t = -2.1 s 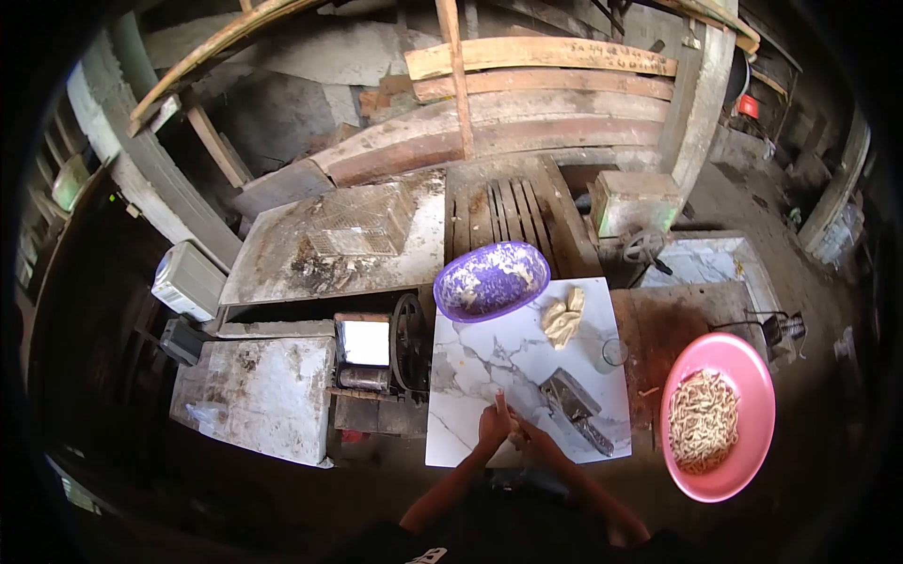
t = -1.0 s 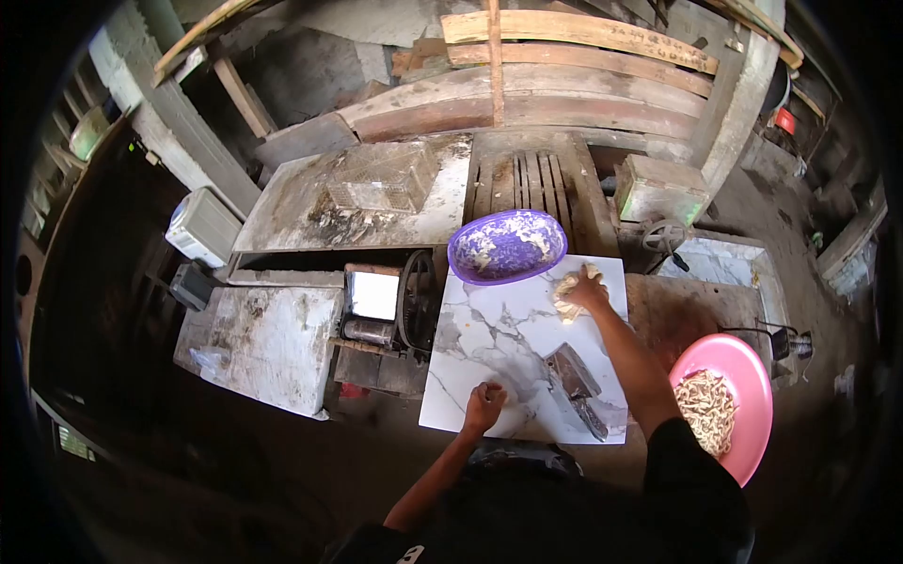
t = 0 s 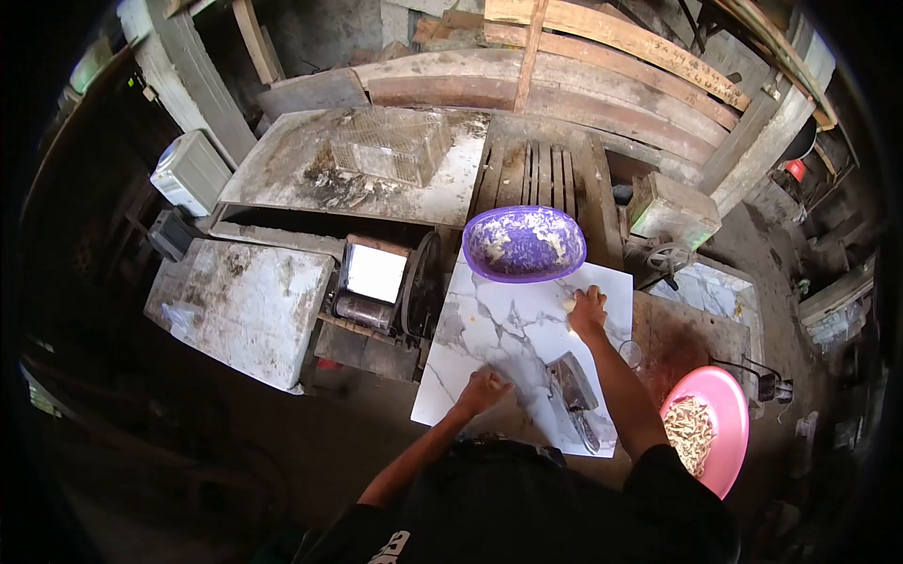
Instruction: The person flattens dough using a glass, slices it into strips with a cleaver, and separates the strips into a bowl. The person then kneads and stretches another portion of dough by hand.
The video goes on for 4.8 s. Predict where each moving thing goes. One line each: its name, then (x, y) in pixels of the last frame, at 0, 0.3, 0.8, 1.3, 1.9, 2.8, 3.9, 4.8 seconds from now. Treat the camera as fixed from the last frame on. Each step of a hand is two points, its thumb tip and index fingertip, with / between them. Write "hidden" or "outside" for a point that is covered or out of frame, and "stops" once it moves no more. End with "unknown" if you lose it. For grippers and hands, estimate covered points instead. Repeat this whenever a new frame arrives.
large lump of pale dough: (577, 306) (569, 320) (535, 340) (555, 345) (573, 332) (568, 312) stops
left hand: (512, 386)/(495, 379) (513, 386)/(497, 381) (503, 380)/(494, 380) (502, 384)/(493, 384) (491, 382)/(483, 392) (499, 362)/(525, 378) (515, 386)/(545, 385) (552, 395)/(575, 396)
right hand: (575, 310)/(576, 297) (573, 321)/(579, 302) (565, 326)/(535, 314) (610, 340)/(567, 311) (594, 328)/(577, 313) (516, 383)/(515, 373) (542, 429)/(546, 413) (561, 396)/(562, 380)

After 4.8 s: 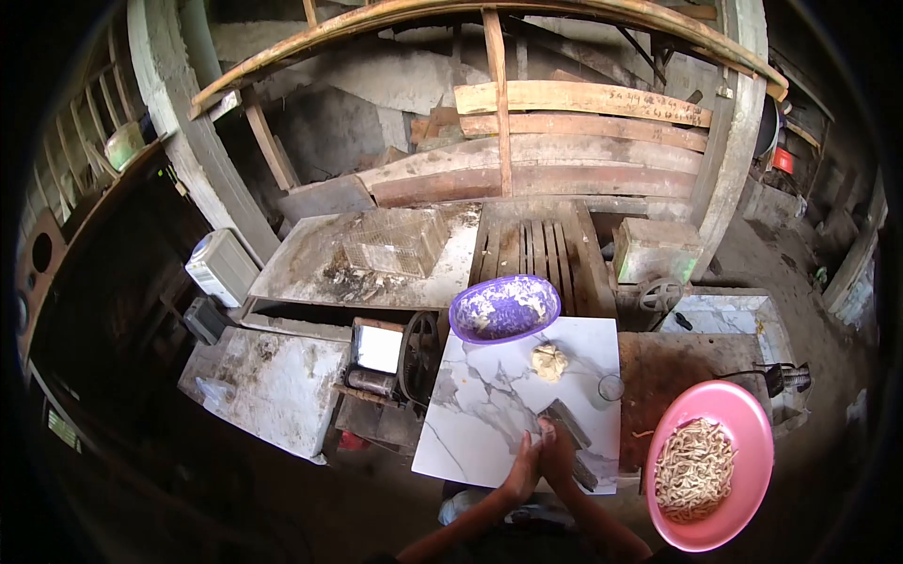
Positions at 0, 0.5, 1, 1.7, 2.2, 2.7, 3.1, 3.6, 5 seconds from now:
left hand: (523, 428)/(554, 432) (504, 404)/(509, 402) (525, 423)/(532, 413) (529, 435)/(542, 426) (503, 421)/(521, 443) (518, 425)/(550, 433) (521, 435)/(547, 442) (502, 432)/(523, 459) (503, 424)/(515, 440)
right hand: (541, 433)/(543, 420) (521, 431)/(504, 419) (532, 415)/(531, 406) (542, 416)/(542, 403) (517, 438)/(511, 428) (529, 430)/(532, 430) (537, 438)/(535, 428) (516, 464)/(518, 440) (516, 456)/(520, 449)

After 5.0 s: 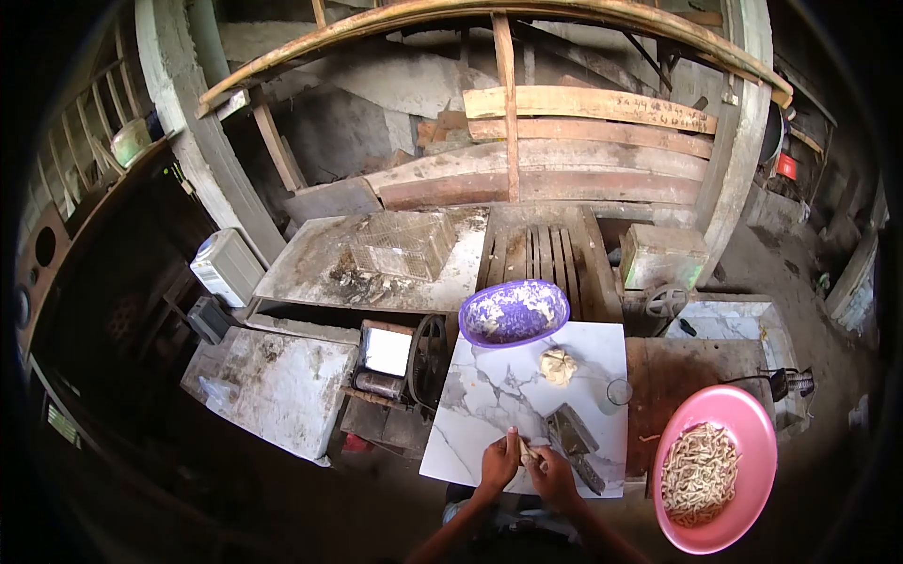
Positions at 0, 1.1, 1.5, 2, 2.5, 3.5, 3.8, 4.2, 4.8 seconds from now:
small piece of pale dough: (526, 453) (541, 455) (548, 449) (549, 453) (550, 457) (516, 465) (523, 464) (533, 463) hidden
left hand: (514, 428)/(524, 444) (527, 437)/(544, 420) (525, 444)/(537, 425) (539, 451)/(536, 422) (550, 453)/(549, 426) (498, 430)/(523, 430) (506, 423)/(536, 427) (524, 426)/(528, 443) (513, 402)/(523, 432)
right hand: (527, 459)/(531, 452) (561, 432)/(547, 417) (576, 416)/(551, 406) (550, 423)/(537, 416) (561, 428)/(544, 424) (516, 467)/(520, 464) (526, 458)/(529, 462) (536, 446)/(534, 452) (531, 459)/(534, 436)

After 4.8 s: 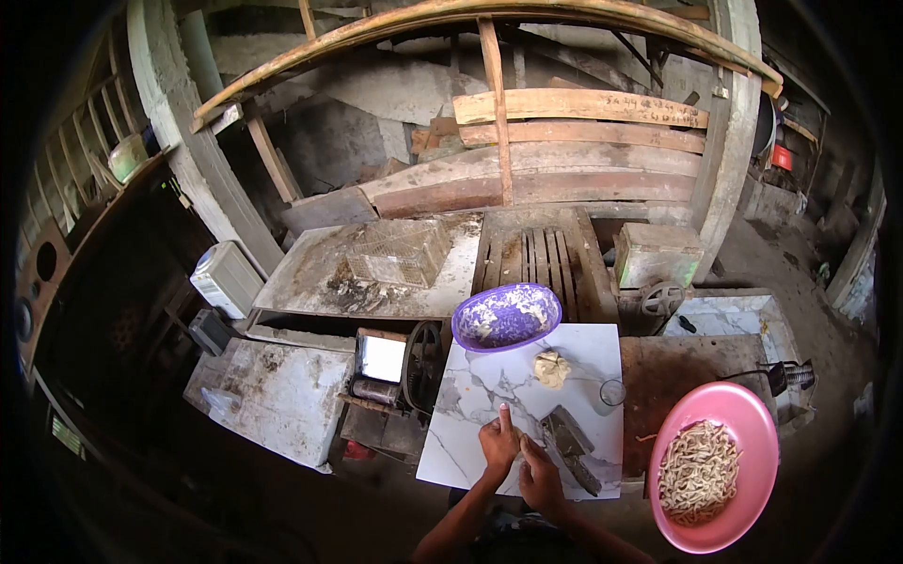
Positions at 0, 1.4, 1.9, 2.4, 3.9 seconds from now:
small piece of pale dough: hidden (531, 447) (529, 444) (526, 432) (529, 425)
left hand: (503, 405)/(515, 434) (532, 448)/(529, 444) (521, 433)/(519, 437) (522, 419)/(515, 433) (513, 411)/(520, 412)
right hand: (522, 461)/(525, 439) (533, 441)/(535, 447) (538, 431)/(540, 445) (531, 419)/(532, 434) (542, 432)/(541, 410)

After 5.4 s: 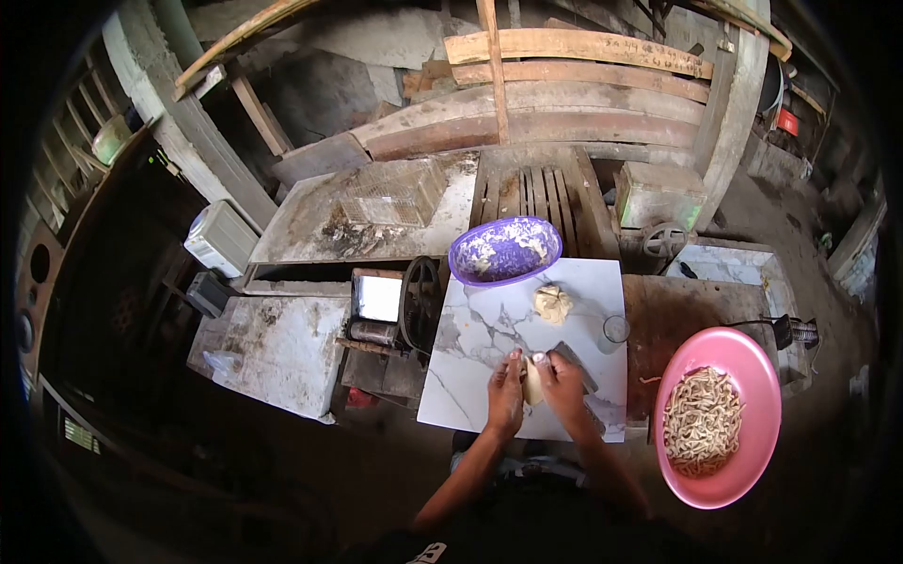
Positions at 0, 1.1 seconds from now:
left hand: (518, 358)/(531, 354) (509, 346)/(506, 373)
right hand: (537, 357)/(544, 368) (557, 338)/(555, 365)

